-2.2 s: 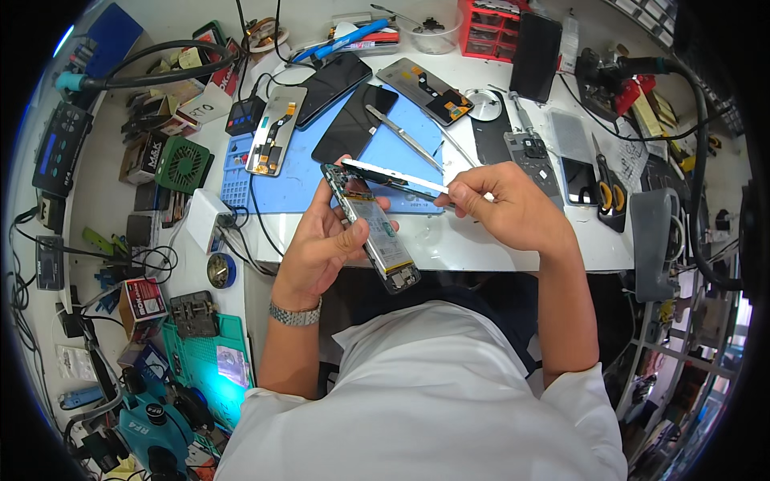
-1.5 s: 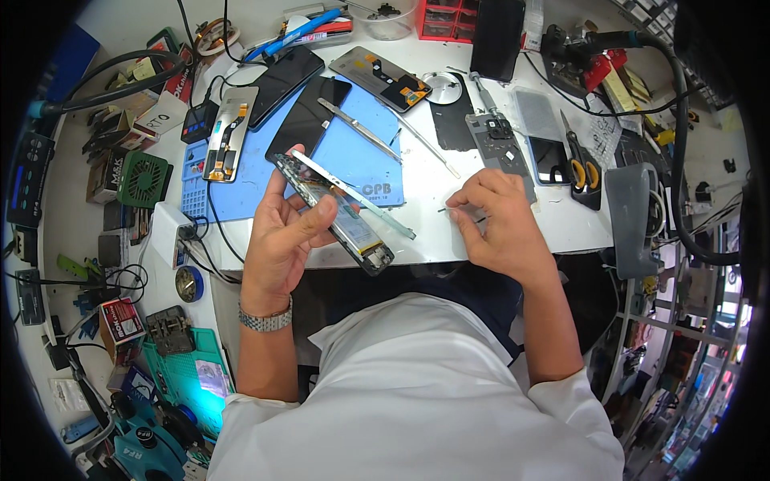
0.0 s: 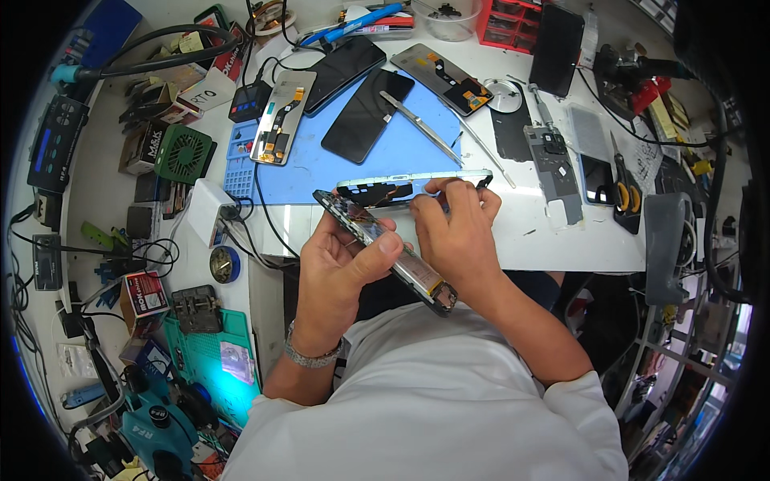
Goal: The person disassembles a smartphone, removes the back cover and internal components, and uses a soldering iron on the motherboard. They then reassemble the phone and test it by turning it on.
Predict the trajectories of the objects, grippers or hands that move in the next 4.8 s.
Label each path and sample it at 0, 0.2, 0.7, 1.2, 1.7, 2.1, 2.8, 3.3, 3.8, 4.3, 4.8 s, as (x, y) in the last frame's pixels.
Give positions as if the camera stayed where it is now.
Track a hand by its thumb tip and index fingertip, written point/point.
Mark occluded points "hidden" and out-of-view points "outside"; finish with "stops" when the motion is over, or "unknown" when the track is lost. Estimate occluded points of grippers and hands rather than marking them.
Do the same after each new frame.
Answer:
opened smartphone body with battery: (385, 250) (383, 245) (383, 240) (384, 241) (384, 240) (384, 240) (384, 239) (383, 239) (382, 235) (374, 246) (372, 259)
light green phone frame: (413, 186) (413, 185) (411, 181) (412, 180) (411, 178) (411, 178) (413, 180) (412, 181) (410, 191) (392, 219) (398, 228)
left hand: (384, 237)/(372, 205) (385, 233)/(374, 203) (384, 224)/(375, 197) (382, 219)/(376, 197) (380, 215)/(375, 197) (379, 215)/(374, 197) (381, 216)/(374, 196) (379, 215)/(374, 197) (384, 214)/(374, 192) (383, 233)/(362, 196) (375, 257)/(341, 194)
right hand: (424, 221)/(420, 202) (426, 217)/(419, 199) (426, 210)/(421, 200) (426, 213)/(417, 198) (425, 212)/(418, 201) (423, 210)/(417, 199) (426, 217)/(415, 203) (430, 220)/(418, 200) (468, 193)/(468, 170) (445, 248)/(433, 238) (434, 282)/(421, 249)

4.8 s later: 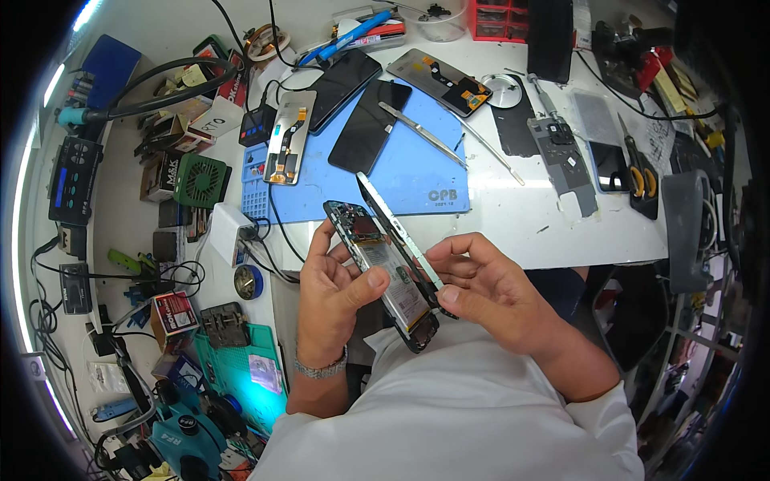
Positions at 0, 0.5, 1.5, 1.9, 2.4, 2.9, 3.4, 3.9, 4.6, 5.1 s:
opened smartphone body with battery: (383, 274) (382, 269) (389, 266) (388, 265) (396, 256) (403, 247) (398, 249) (399, 246) (413, 239) (417, 240)
light green phone frame: (403, 243) (400, 247) (397, 255) (401, 250) (409, 243) (412, 239) (412, 242) (417, 239) stops
left hand: (383, 273)/(350, 213) (381, 259)/(355, 218) (394, 266)/(363, 215) (395, 269)/(365, 215) (403, 261)/(379, 211) (389, 243)/(398, 212) (382, 244)/(399, 216) (377, 241)/(415, 223) (385, 241)/(416, 213) (387, 245)/(416, 210)
right hand: (441, 295)/(428, 261) (431, 312)/(414, 253) (422, 328)/(408, 252) (424, 320)/(413, 248) (429, 309)/(422, 241) (425, 309)/(421, 237) (424, 314)/(421, 242) (426, 313)/(427, 235) (428, 309)/(433, 223) (423, 307)/(441, 223)

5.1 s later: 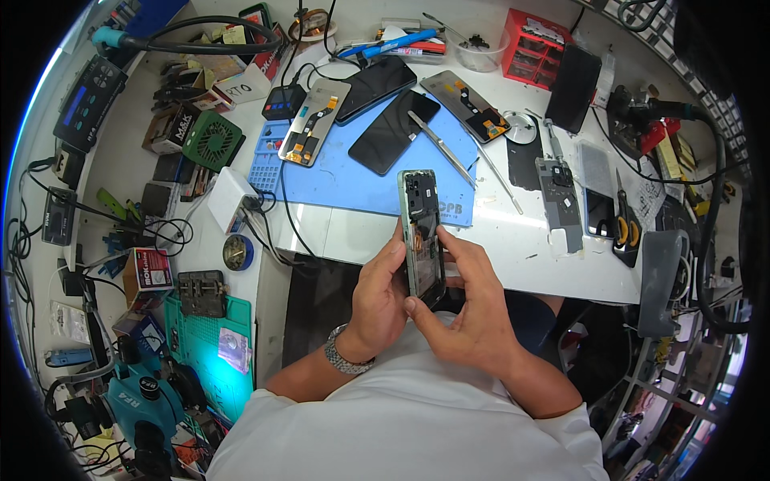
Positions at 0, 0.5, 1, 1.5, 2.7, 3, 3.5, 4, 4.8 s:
opened smartphone body with battery: (422, 242) (424, 243) (414, 244) (413, 252) (396, 242) (399, 244) (397, 244) (401, 247) (362, 216)
light green phone frame: (423, 238) (426, 240) (414, 239) (414, 246) (397, 237) (399, 239) (399, 239) (403, 242) (361, 211)
left hand: (394, 241)/(424, 215) (412, 246)/(429, 217) (393, 243)/(418, 213) (389, 247)/(415, 218) (372, 238)/(400, 211) (375, 240)/(402, 214) (375, 240)/(402, 214) (381, 240)/(410, 221) (334, 219)/(363, 187)
right hand: (417, 305)/(447, 231) (416, 309)/(449, 236) (426, 282)/(446, 240) (454, 207)/(451, 183) (425, 243)/(424, 227) (427, 241)/(426, 226) (427, 242)/(425, 229) (429, 235)/(424, 235) (409, 248)/(403, 247)

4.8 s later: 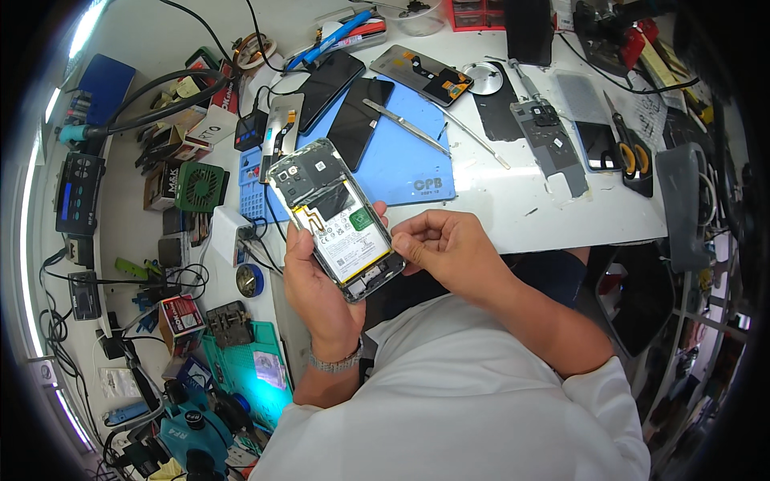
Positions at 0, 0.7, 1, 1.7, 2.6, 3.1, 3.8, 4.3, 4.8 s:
opened smartphone body with battery: (337, 220) (333, 220) (335, 218) (334, 221) (382, 165) (376, 166) (378, 172) stops
light green phone frame: (334, 215) (330, 216) (333, 213) (337, 216) (384, 161) (378, 161) (377, 165) (384, 165) (384, 167)
thin metal pry tool: (474, 136) (474, 136) (474, 136) (474, 136) (469, 122) (506, 127) (442, 140) (431, 137) (432, 143)
left hand: (307, 231)/(329, 192) (300, 228)/(324, 190) (326, 212)/(330, 191) (333, 217)/(335, 207) (372, 193)/(367, 151) (363, 203)/(357, 152) (377, 218)/(379, 206) (379, 222)/(381, 205) (378, 226)/(382, 206)
right hand: (393, 238)/(392, 237) (391, 253)/(391, 253) (388, 259)/(388, 260) (360, 290)/(368, 287) (493, 147)/(500, 140) (513, 160)/(509, 154) (416, 167)/(417, 150) (408, 168)/(410, 153) (408, 173)/(408, 160)

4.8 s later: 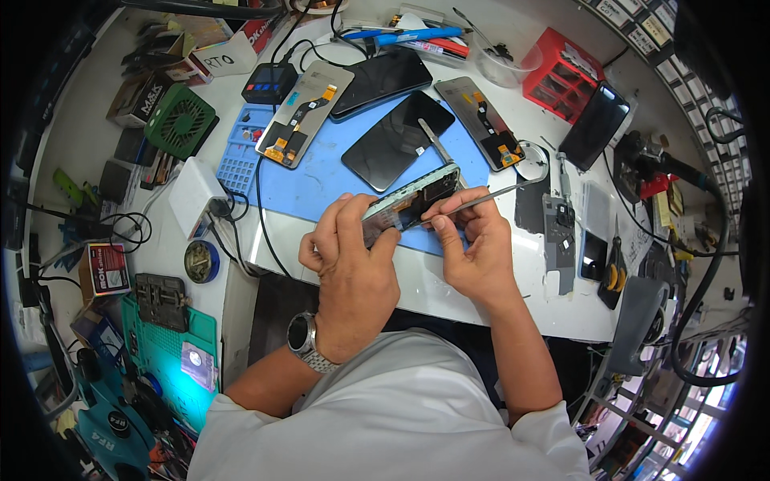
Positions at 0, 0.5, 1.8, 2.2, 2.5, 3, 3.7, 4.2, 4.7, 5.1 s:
opened smartphone body with battery: (408, 206) (408, 204) (406, 210) (404, 206) (404, 207) (408, 207) (405, 203) (388, 200) (379, 203) (400, 232)
light green phone frame: (410, 200) (410, 198) (409, 204) (407, 200) (407, 201) (411, 201) (408, 198) (392, 196) (383, 200) (405, 227)
thin metal pry tool: (474, 202) (483, 202) (484, 209) (481, 210) (483, 209) (496, 205) (497, 205) (517, 166) (518, 176) (518, 176)
left hand: (378, 258)/(393, 240) (378, 255)/(392, 241) (376, 260)/(392, 244) (376, 255)/(393, 240) (380, 254)/(392, 240) (378, 256)/(392, 240) (374, 250)/(385, 232) (349, 198)/(332, 190) (331, 197)/(314, 187) (359, 219)/(332, 208)
right hand: (435, 219)/(443, 207) (437, 219)/(446, 206) (439, 221)/(446, 210) (435, 220)/(443, 210) (437, 219)/(445, 208) (446, 214)/(456, 204) (446, 213)/(454, 203) (467, 201)/(480, 175) (467, 185)/(472, 169) (455, 179)/(447, 178)

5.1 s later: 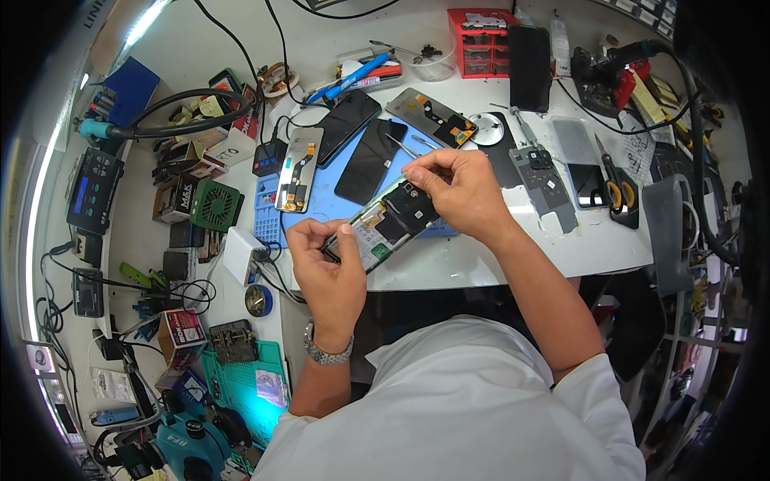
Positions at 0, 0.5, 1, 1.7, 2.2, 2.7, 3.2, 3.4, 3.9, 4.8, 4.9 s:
opened smartphone body with battery: (381, 227) (377, 224) (377, 213) (404, 215) (421, 189) (412, 176) (393, 186) (378, 189) (431, 200) (462, 189) (465, 189)
light green phone frame: (384, 222) (376, 218) (377, 208) (404, 216) (419, 185) (410, 171) (391, 183) (378, 186) (431, 201) (462, 189) (465, 189)
left hand: (348, 228)/(326, 226) (357, 225)/(339, 230) (345, 222)/(290, 204) (384, 226)/(379, 212) (399, 188)/(391, 180) (392, 174)/(387, 169) (362, 180)/(355, 174) (356, 190)/(351, 180) (431, 212)/(419, 180) (457, 193)/(458, 181) (456, 193)/(460, 181)
right hand: (408, 172)/(405, 174) (388, 205)/(385, 194) (398, 194)/(397, 188) (432, 195)/(415, 187) (441, 153)/(445, 148) (434, 136)/(443, 138) (466, 161)/(473, 175) (439, 195)/(452, 202) (459, 183)/(452, 177) (475, 181)/(474, 179) (480, 179)/(477, 178)

